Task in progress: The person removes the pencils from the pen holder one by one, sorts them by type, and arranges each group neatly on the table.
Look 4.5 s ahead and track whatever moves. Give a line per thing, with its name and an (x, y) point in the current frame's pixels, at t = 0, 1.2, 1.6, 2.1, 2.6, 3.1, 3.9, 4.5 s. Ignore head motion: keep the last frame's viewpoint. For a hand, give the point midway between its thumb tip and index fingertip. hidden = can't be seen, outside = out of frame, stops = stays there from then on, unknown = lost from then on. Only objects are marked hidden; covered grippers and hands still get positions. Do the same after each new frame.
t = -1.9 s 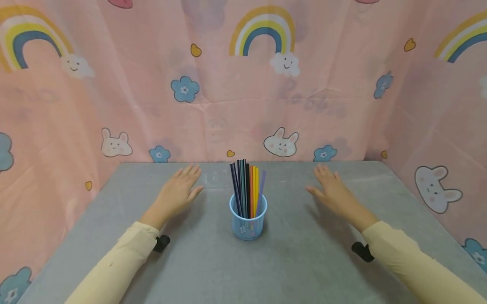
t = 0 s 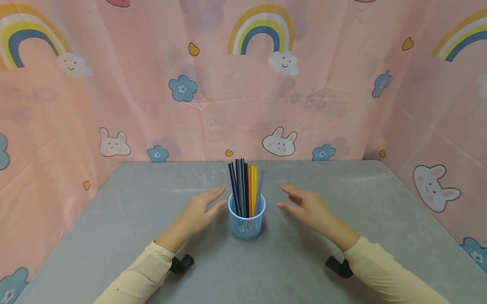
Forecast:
purple pencil with pink eraser: (259, 199) (259, 199) (259, 199) (259, 199) (258, 201) (258, 199) (260, 189) (263, 184)
right hand: (285, 194) (272, 190) (271, 185) (269, 184) (267, 181) (267, 179) (270, 167) (274, 162)

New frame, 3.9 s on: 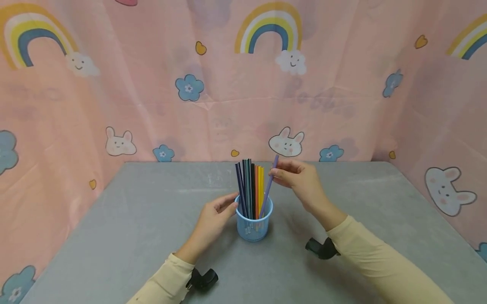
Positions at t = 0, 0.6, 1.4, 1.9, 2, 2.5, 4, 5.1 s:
purple pencil with pink eraser: (268, 190) (270, 186) (280, 177) (287, 178) (289, 180) (290, 190) (290, 209) (287, 215)
right hand: (278, 167) (282, 163) (292, 155) (297, 155) (297, 157) (298, 166) (293, 183) (289, 190)

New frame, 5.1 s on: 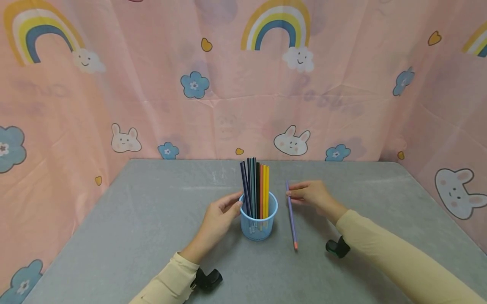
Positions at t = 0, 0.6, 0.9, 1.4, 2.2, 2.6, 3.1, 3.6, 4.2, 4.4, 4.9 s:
right hand: (294, 190) (293, 195) (292, 196) (291, 199) (292, 195) (291, 188) (287, 179) (279, 180) (275, 179) stops

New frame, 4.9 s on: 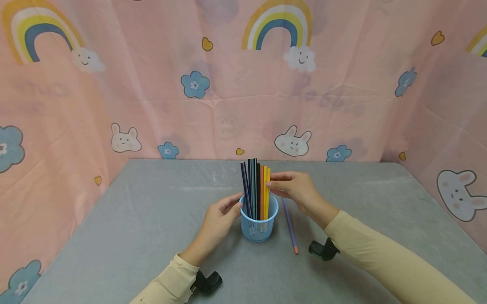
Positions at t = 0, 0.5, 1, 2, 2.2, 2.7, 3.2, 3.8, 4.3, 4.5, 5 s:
yellow pencil with blue eraser: (267, 201) (270, 198) (273, 189) (294, 172) (298, 177) (303, 192) (306, 202) (306, 210) (303, 216) stops
right hand: (275, 179) (277, 175) (282, 165) (301, 148) (305, 152) (308, 167) (311, 177) (307, 184) (303, 191) (302, 192) (301, 196)

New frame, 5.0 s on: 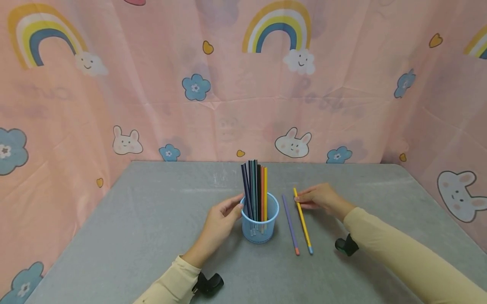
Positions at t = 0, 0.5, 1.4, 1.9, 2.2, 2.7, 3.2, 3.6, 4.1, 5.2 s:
yellow pencil with blue eraser: (266, 201) (266, 201) (266, 201) (266, 201) (266, 201) (266, 201) (266, 201) (265, 200) (268, 200) (275, 183)
right hand: (301, 197) (301, 200) (302, 192) (295, 181) (288, 181) (279, 181) (274, 181) (273, 180) (273, 179) (281, 161)

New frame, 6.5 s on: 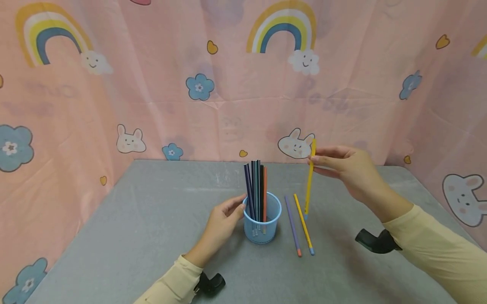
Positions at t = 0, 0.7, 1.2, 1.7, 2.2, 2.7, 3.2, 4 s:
yellow pencil with blue eraser: (310, 179) (320, 194) (322, 203) (322, 210) (320, 215) (319, 218) (317, 220) (315, 223)
right hand: (315, 156) (320, 168) (322, 177) (322, 185) (319, 191) (318, 195) (317, 198) (314, 202)

